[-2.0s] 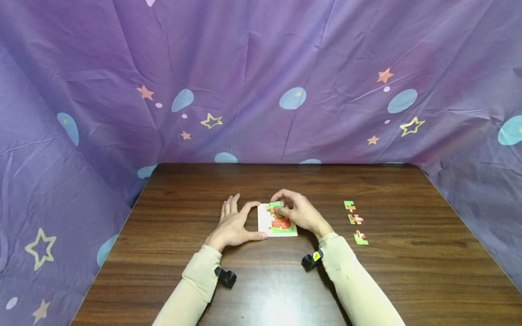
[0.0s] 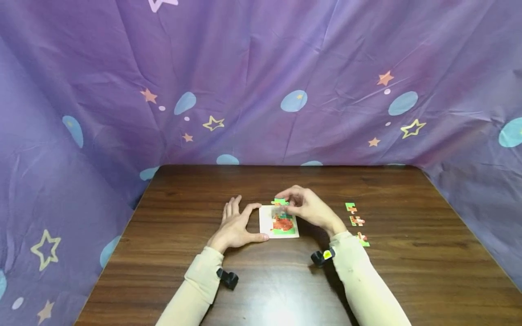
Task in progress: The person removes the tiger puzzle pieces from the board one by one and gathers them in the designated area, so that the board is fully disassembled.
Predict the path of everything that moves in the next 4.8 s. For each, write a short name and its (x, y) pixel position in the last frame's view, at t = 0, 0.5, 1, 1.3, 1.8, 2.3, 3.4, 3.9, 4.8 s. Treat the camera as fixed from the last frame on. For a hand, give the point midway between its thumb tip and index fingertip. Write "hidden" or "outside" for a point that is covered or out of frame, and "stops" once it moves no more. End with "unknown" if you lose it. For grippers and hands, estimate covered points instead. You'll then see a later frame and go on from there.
green and orange puzzle edge piece: (280, 202) (327, 183) (335, 191) (332, 198) (331, 205) (331, 207) hidden (330, 207) (330, 207)
right hand: (286, 203) (330, 184) (340, 191) (337, 198) (336, 202) (336, 203) (303, 192) (283, 211) (281, 219)

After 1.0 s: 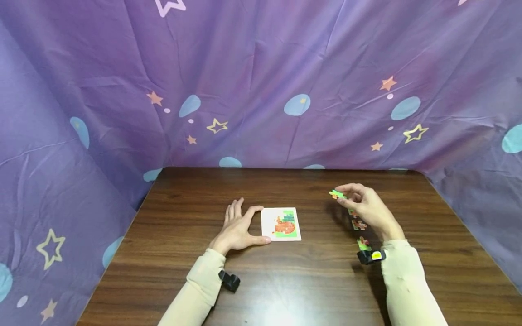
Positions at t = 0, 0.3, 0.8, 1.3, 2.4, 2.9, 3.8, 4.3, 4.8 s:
green and orange puzzle edge piece: (338, 195) (334, 201) (334, 209) (333, 210) hidden (332, 211) stops
right hand: (342, 194) (339, 201) (339, 206) (339, 207) (305, 195) (285, 214) (283, 221) stops

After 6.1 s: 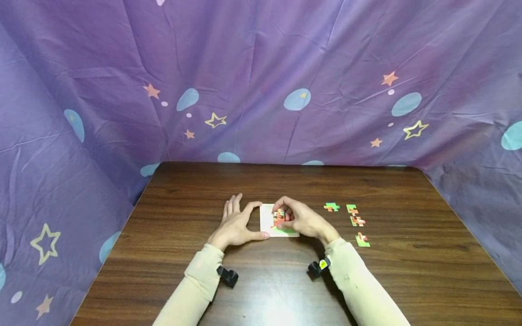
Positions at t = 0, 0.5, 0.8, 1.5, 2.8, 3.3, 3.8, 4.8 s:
orange puzzle center piece: (280, 216) (279, 216) (279, 217) (280, 217) (315, 194) (344, 206) (340, 219) (339, 223)
right hand: (284, 218) (283, 219) (283, 218) (285, 217) (322, 192) (348, 204) (344, 216) (343, 218)

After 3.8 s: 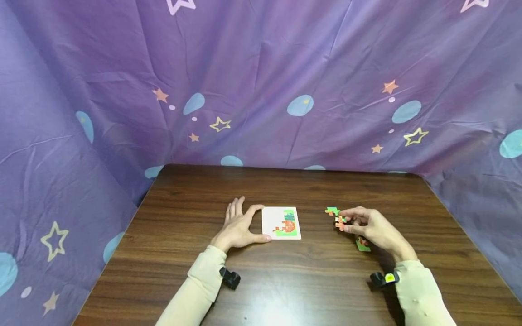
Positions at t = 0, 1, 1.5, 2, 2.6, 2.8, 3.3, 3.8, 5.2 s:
right hand: (345, 220) (344, 222) (345, 220) (341, 209) (306, 209) (297, 216) (293, 222) (289, 229) (287, 231)

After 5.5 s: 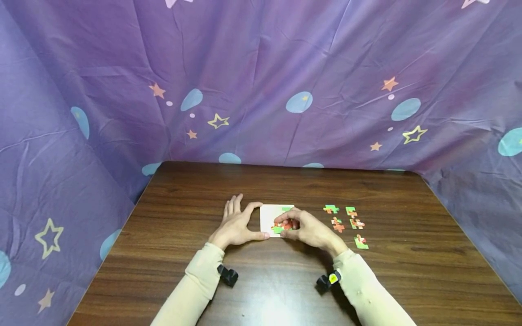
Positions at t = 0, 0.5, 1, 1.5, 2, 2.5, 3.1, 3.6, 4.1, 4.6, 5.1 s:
orange puzzle piece with green edge: (279, 228) (279, 226) (299, 212) (329, 213) (341, 223) (347, 236) (346, 241) stops
right hand: (286, 227) (288, 224) (305, 211) (335, 211) (346, 221) (351, 233) (350, 239) (349, 239) (343, 223) (309, 208) (292, 212)

